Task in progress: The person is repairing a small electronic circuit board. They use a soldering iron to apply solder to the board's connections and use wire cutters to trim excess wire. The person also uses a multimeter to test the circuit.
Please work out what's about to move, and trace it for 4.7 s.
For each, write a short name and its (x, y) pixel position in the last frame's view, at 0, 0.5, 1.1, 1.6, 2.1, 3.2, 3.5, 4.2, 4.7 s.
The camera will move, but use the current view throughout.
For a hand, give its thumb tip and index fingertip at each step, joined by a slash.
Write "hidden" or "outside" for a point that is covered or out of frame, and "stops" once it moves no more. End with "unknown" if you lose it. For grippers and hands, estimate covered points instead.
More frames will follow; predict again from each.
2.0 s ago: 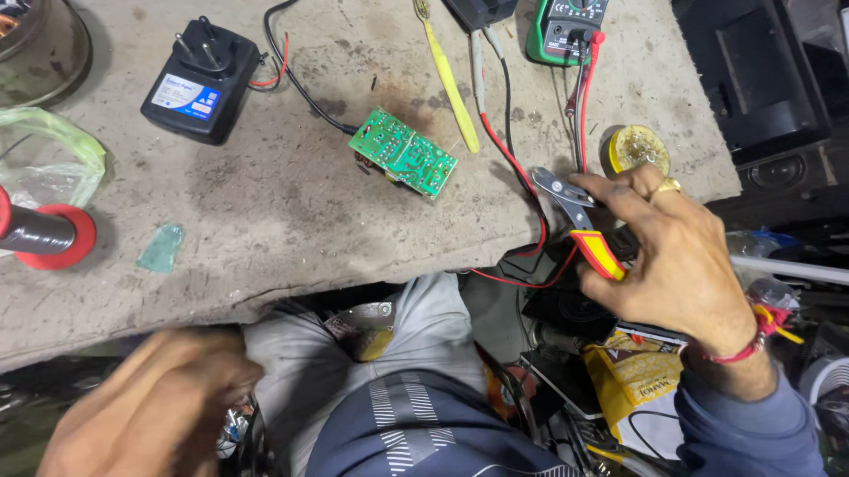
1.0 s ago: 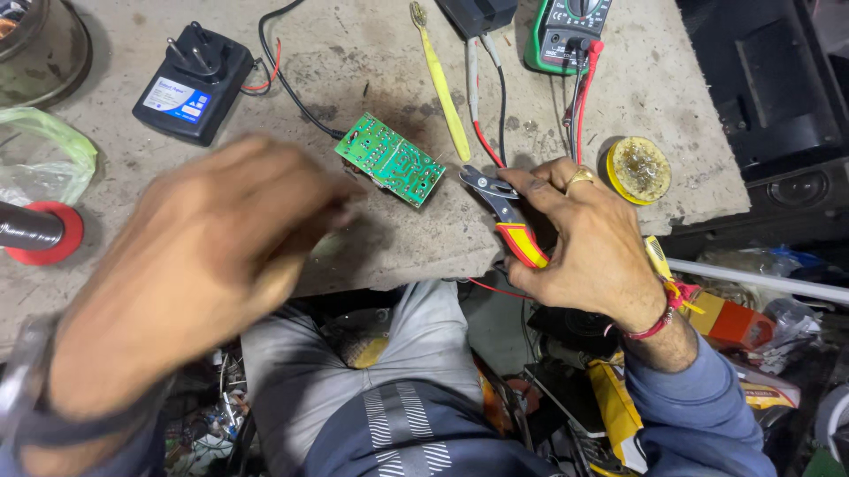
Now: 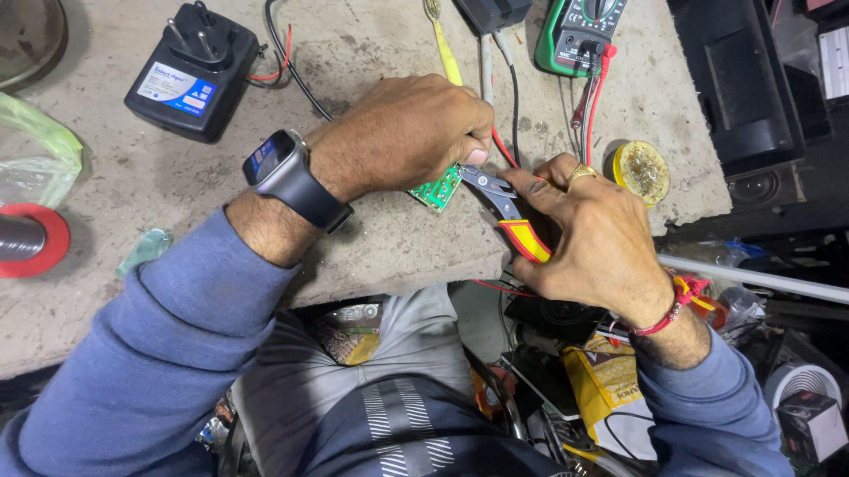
red and yellow wire cutters: (512, 217) (513, 216) (518, 211) (538, 207) (693, 131) (650, 131) stops
small green and white circuit board: (435, 188) (435, 188) (435, 188) (435, 188) (435, 188) (398, 180) (396, 166) (408, 202) (414, 206)
left hand: (482, 158)/(471, 143) (481, 155)/(472, 139) (478, 140)/(469, 131) (489, 111)/(475, 107) (193, 401)/(183, 399) (196, 422)/(168, 389) (221, 419)/(208, 397) (315, 391)/(299, 392) (216, 326)/(185, 311)
right hand: (521, 256)/(502, 176) (528, 259)/(504, 173) (535, 257)/(506, 170) (551, 245)/(523, 167) (662, 163)/(699, 112) (383, 214)/(401, 126) (394, 166)/(374, 100) (454, 224)/(428, 158) (476, 193)/(467, 126)

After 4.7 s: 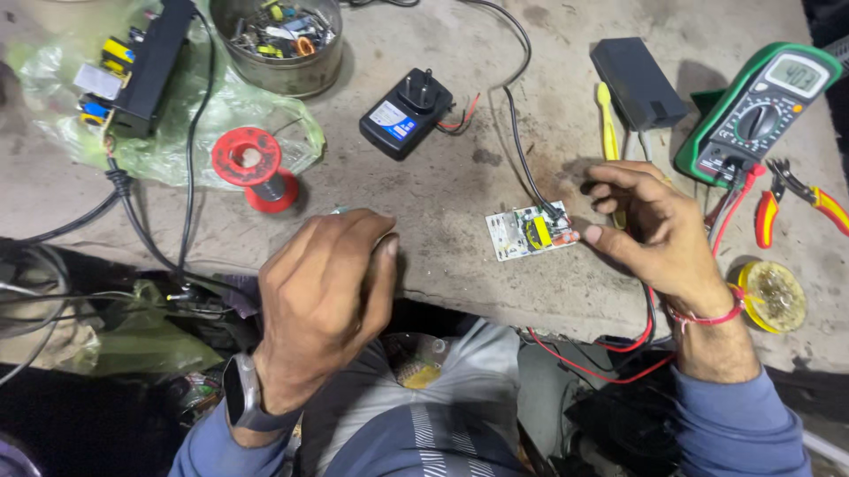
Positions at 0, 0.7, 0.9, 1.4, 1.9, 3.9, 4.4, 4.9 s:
red solder wire spool: (259, 174) (284, 143) (324, 130) (310, 142) stops
long green and cream circuit board: (111, 77) (111, 77) (111, 77) (109, 47) (69, 52) (226, 182) (160, 226) (98, 268)
black power supply casing: (157, 64) (157, 64) (157, 64) (154, 55) (152, 72) (246, 115) (181, 166) (123, 210)
yellow soldering iron: (767, 371) (767, 371) (767, 371) (767, 371) (767, 371) (767, 371) (767, 371) (750, 331)
left hand: (387, 254)/(380, 232) (297, 186)/(233, 118) (327, 171)/(300, 148) (114, 89)/(54, 78) (99, 98)/(62, 96) (187, 210)/(188, 186) unknown
right hand: (588, 233)/(591, 176) (787, 215)/(736, 231) (738, 198)/(702, 218) (716, 185)/(690, 204) (713, 187)/(695, 203) (312, 262)/(313, 231) (641, 350)/(638, 347) (792, 362)/(752, 344)

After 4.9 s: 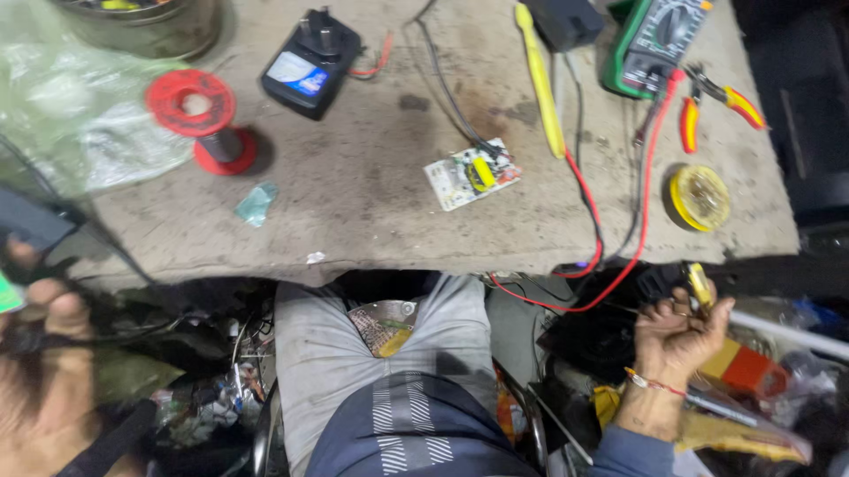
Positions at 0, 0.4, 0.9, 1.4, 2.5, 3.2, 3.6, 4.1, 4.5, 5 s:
long green and cream circuit board: (8, 291) outside (16, 241) (14, 265) (24, 235) (68, 242) (90, 235) (61, 245) (59, 263) (66, 275)
black power supply casing: (29, 223) outside outside outside (77, 150) (97, 183) (88, 174) (60, 167) (38, 206) (77, 153)
yellow soldering iron: (699, 285) (626, 281) (436, 273) (200, 310) (35, 143) (49, 305) outside (40, 169) outside (58, 149)
left hand: outside (33, 298)/outside (81, 284)/(43, 268) (52, 307)/(45, 276) (6, 302)/(64, 280) (104, 287)/(106, 266) (115, 284)/(103, 267) (89, 306)/(87, 284) (91, 304)/(95, 285) (40, 336)/(76, 295)
right hand: (737, 309)/(702, 295) (644, 206)/(629, 197) (483, 291)/(482, 250) (283, 293)/(292, 254) (147, 194)/(101, 132) (176, 291)/(143, 274) (126, 286)/(87, 243) (156, 200)/(101, 166) (114, 287)/(33, 256) (187, 156)/(95, 168)

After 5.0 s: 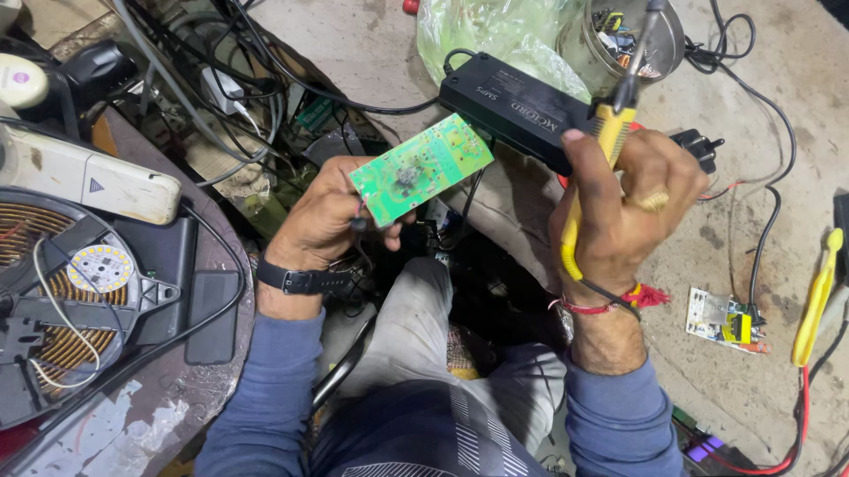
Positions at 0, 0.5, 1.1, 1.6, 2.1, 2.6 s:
long green and cream circuit board: (421, 170) (426, 136) (432, 118) (411, 143) (467, 170) (472, 170)
black power supply casing: (517, 111) (498, 117) (511, 125) (468, 123) (502, 135) (489, 121)
yellow soldering iron: (612, 126) (582, 165) (589, 196) (622, 213) (542, 165) (552, 168)
left hand: (384, 195)/(410, 184) (395, 170)/(411, 170) (398, 151)/(410, 153) (404, 178)/(416, 166) (434, 194)/(431, 172) (444, 200)/(440, 168)
right hand: (585, 159)/(569, 137) (522, 212)/(560, 173) (547, 225)/(583, 201) (578, 248)/(620, 217) (471, 207)/(533, 165) (484, 202)/(544, 162)

